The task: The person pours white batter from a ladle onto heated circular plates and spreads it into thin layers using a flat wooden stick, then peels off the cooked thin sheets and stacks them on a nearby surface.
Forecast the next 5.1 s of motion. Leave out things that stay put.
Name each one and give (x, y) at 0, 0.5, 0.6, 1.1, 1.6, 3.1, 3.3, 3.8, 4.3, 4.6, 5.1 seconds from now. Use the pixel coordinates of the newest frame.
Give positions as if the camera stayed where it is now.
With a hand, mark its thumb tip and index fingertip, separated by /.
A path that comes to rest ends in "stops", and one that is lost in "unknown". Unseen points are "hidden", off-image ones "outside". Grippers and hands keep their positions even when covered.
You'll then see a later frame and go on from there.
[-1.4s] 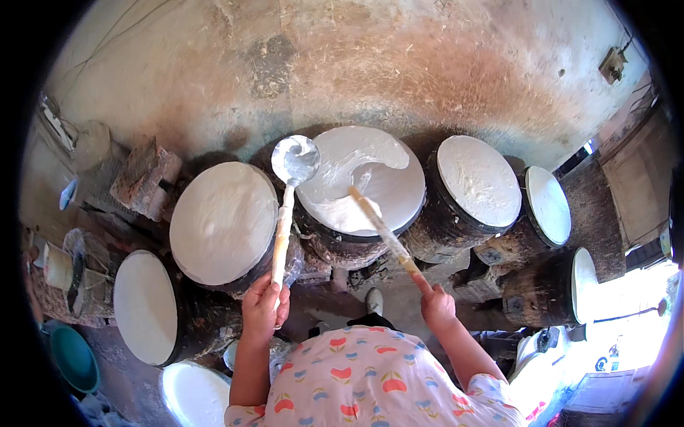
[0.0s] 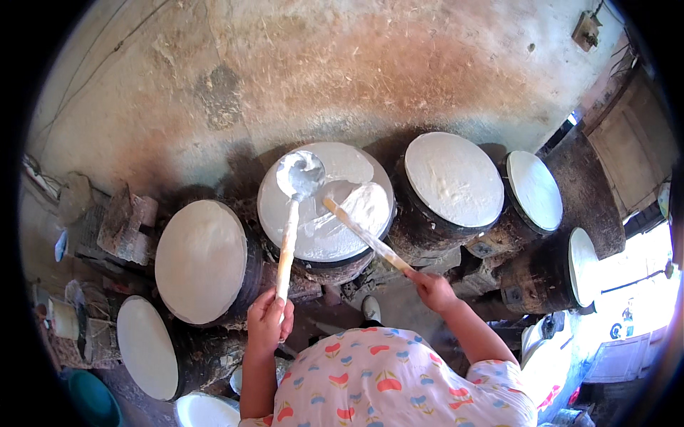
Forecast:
metal ladle with wooden handle: (291, 227) (297, 217) (296, 220) (276, 207) (291, 221) (251, 256) (275, 254) (247, 244) (118, 351) outside outside
flat wooden spreading stick: (369, 238) (353, 182) (375, 178) (353, 188) (379, 199) (328, 202) (358, 202) (336, 227) (327, 241) (303, 238) (302, 273)
left hand: (283, 299)/(290, 298) (287, 298)/(295, 298) (286, 301)/(295, 298) (263, 296)/(275, 284) (281, 299)/(289, 294) (266, 329)/(274, 318) (266, 320)/(281, 312) (245, 321)/(260, 308) (165, 412)/(160, 393) outside (255, 418)/(261, 424)
right hand: (424, 280)/(412, 267) (403, 219)/(393, 204) (412, 223)/(404, 205) (400, 226)/(388, 205) (406, 251)/(396, 227) (385, 275)/(373, 245) (392, 263)/(384, 237) (398, 267)/(377, 247) (389, 270)/(368, 251) (363, 285)/(344, 263) (357, 320)/(342, 293)

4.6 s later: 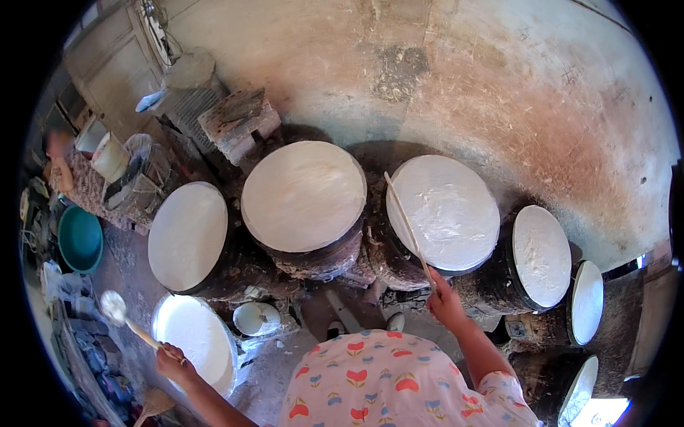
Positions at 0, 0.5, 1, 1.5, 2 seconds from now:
metal ladle with wooden handle: (136, 329) (215, 358) (216, 352) stops
flat wooden spreading stick: (410, 232) (394, 259) (354, 287) (347, 286) (352, 297)
left hand: (158, 346)/(163, 343) (233, 354)/(234, 362) (273, 275)/(267, 260) (290, 253)/(290, 237) (283, 253)/(280, 230)
right hand: (434, 298)/(430, 271) (415, 324)/(416, 295) (401, 329)/(387, 305) (396, 326)/(380, 302) (395, 343)/(381, 318)

